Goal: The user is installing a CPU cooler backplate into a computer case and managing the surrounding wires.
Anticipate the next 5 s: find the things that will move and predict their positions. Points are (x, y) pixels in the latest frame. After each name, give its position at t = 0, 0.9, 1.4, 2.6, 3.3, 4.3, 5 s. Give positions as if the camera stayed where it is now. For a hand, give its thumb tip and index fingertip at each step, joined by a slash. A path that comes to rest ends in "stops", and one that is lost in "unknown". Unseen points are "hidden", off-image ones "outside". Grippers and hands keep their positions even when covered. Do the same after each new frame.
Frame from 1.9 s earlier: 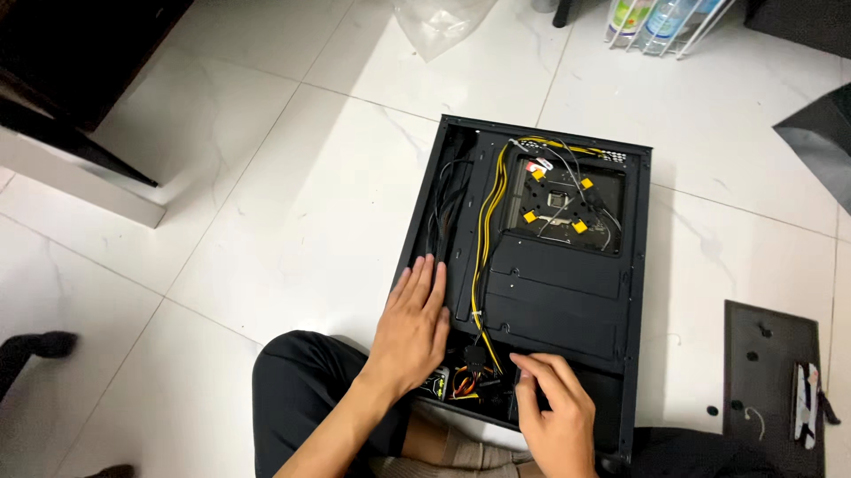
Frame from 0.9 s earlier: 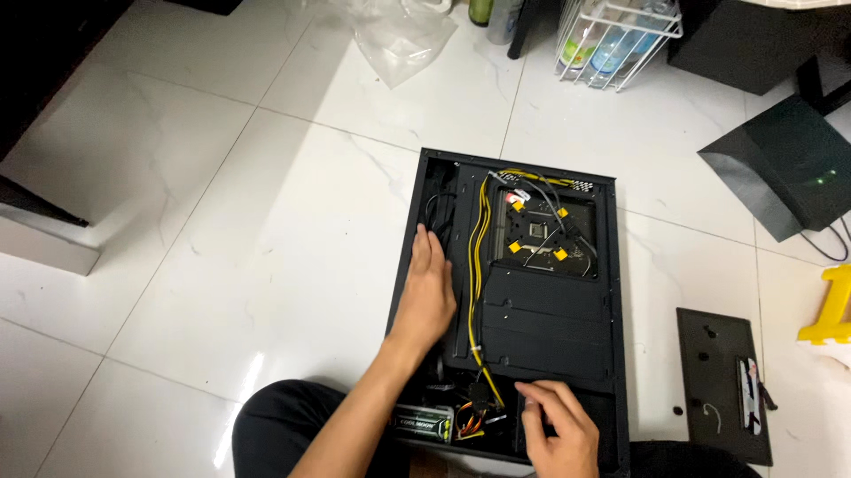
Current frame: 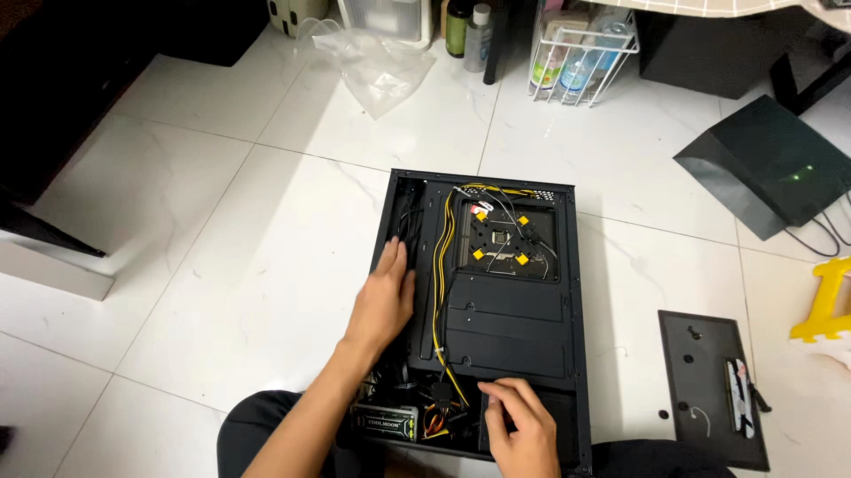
left hand: (411, 275)/(405, 244) (432, 245)/(409, 214) (318, 381)/(324, 364) (409, 378)/(368, 331) (382, 367)/(372, 335) (336, 415)/(328, 400) (390, 380)/(382, 355)
right hand: (496, 397)/(479, 385) (488, 399)/(472, 388) (494, 399)/(478, 386) (489, 399)/(474, 388) (490, 398)/(474, 385) (476, 442)/(469, 429) (520, 417)/(515, 405)

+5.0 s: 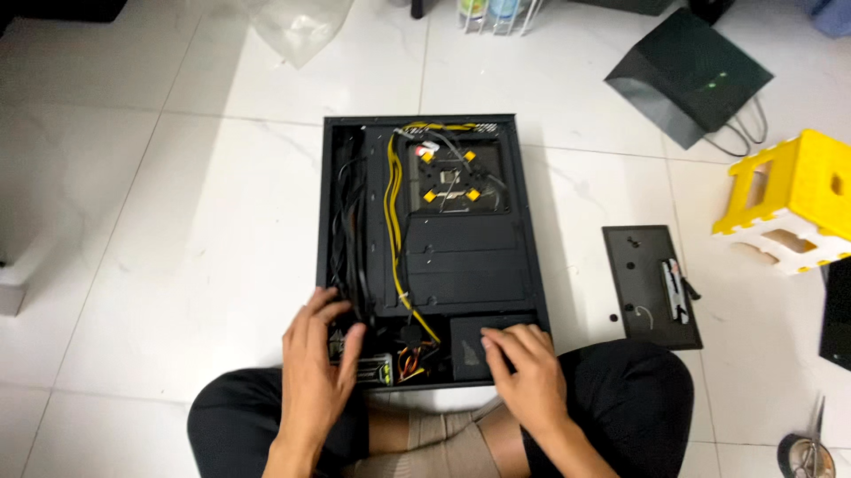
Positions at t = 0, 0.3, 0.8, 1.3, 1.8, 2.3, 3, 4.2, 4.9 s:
thin grey-black fan cable: (472, 173) (472, 173) (472, 173) (462, 169) (471, 182) (477, 176) (466, 159) (479, 160) (486, 161)
left hand: (357, 330)/(344, 307) (350, 302)/(332, 269) (347, 295)/(325, 263) (350, 294)/(325, 262) (351, 294)/(329, 263) (352, 294)/(330, 265) (352, 292)/(330, 264) (474, 152)/(469, 144) (481, 155)/(484, 148)
right hand: (489, 340)/(483, 331) (489, 341)/(483, 329) (462, 176)/(490, 143) (458, 170)/(453, 159) (469, 198)/(472, 159) (469, 179)/(479, 167) (458, 167)/(459, 146) (494, 171)/(488, 151) (492, 162)/(493, 151)

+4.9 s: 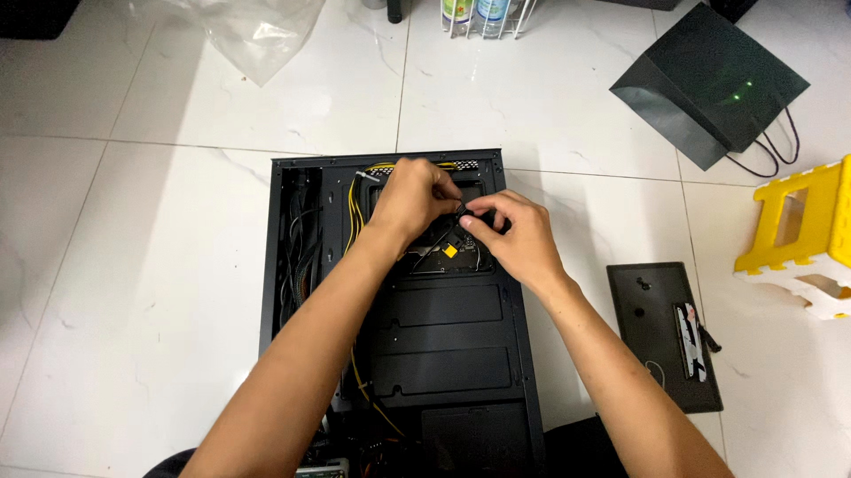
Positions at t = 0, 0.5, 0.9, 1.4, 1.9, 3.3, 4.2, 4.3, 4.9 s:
thin grey-black fan cable: (463, 211) (462, 211) (458, 214) (456, 213) (450, 216) (454, 232) (449, 230) stops
left hand: (456, 206)/(460, 198) (453, 200)/(458, 198) (438, 193)/(446, 196) (433, 204)/(437, 198) (332, 260)/(338, 237) (438, 265)/(441, 258) (369, 276)/(378, 264) (356, 272)/(365, 259) (376, 278)/(346, 224)
right hand: (467, 220)/(468, 207) (467, 222)/(466, 202) (462, 222)/(463, 197) (458, 219)/(458, 205) (457, 220)/(449, 215) (474, 234)/(459, 238) (456, 238)/(453, 233) (451, 243)/(447, 240) (404, 282)/(397, 279)

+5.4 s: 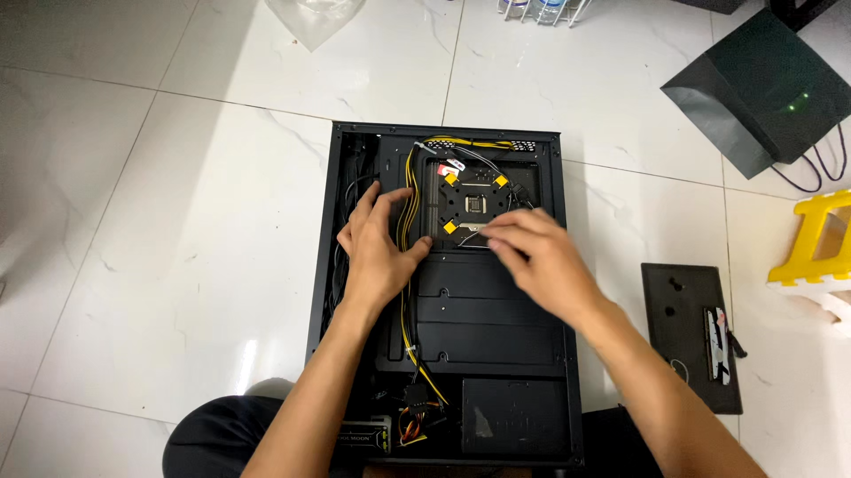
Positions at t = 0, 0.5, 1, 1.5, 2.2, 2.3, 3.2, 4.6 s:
left hand: (426, 247)/(410, 193) (437, 247)/(403, 181) (441, 249)/(394, 171) (431, 247)/(420, 210) (458, 268)/(460, 252) (456, 268)/(460, 251) stops
right hand: (492, 243)/(480, 237) (543, 223)/(537, 211) (552, 221)/(543, 209) (554, 216)/(553, 204) (537, 185)/(528, 167) (537, 183)/(529, 171) (527, 197)/(520, 190) (510, 175)/(494, 171)

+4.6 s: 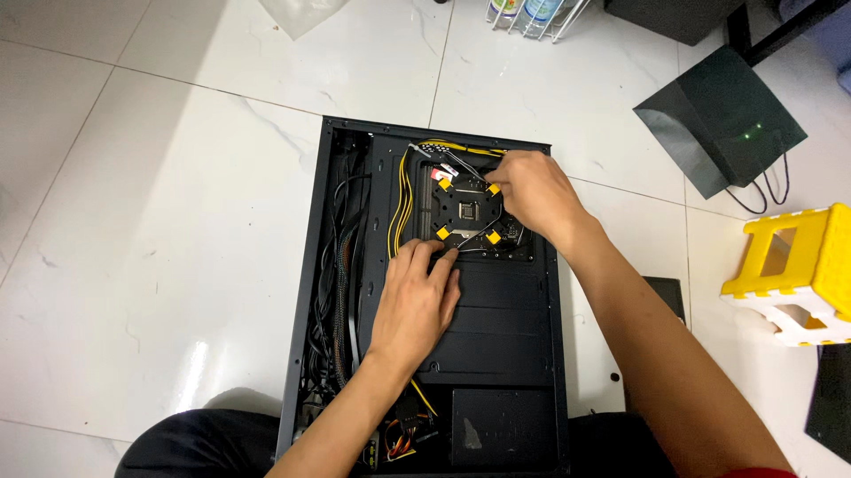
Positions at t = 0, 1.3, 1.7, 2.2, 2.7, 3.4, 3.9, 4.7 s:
left hand: (453, 274)/(455, 253) (439, 185)/(440, 185) (437, 187)/(440, 184) (446, 171)/(448, 168) (449, 167)/(446, 163) (447, 177)/(442, 161) (439, 176)/(443, 173) (450, 178)/(452, 178)
right hand: (505, 183)/(489, 178) (530, 190)/(521, 178) (535, 195)/(528, 184) (549, 200)/(544, 188) (547, 204)/(540, 195) stops

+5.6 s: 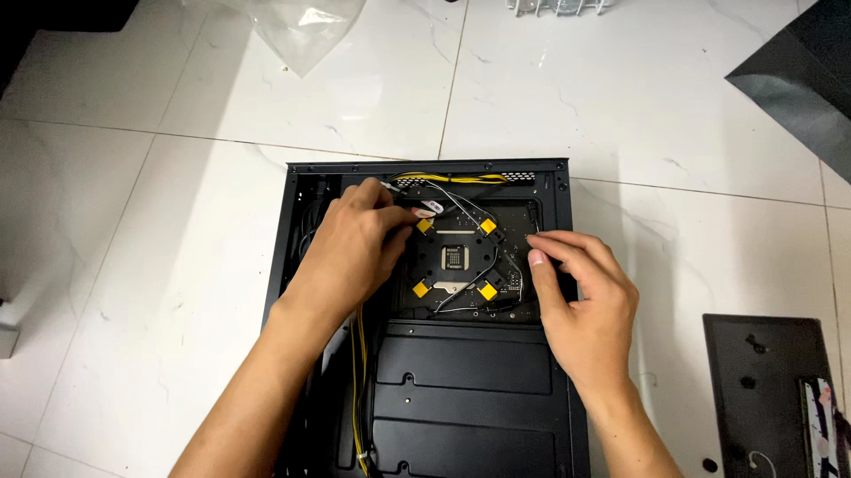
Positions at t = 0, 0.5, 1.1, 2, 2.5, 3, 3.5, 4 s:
left hand: (404, 232)/(412, 226) (400, 218)/(412, 211) (398, 205)/(394, 209) (390, 230)/(402, 222) (390, 227)/(406, 217) (424, 237)/(429, 222) (376, 265)/(378, 240) (431, 241)/(419, 175)
right hand: (536, 250)/(530, 239) (421, 217)/(423, 211) (434, 212)/(443, 206) (426, 212)/(435, 212) (444, 214)/(455, 228) (524, 186)/(509, 175) (561, 237)/(564, 214) (561, 246)/(577, 205)

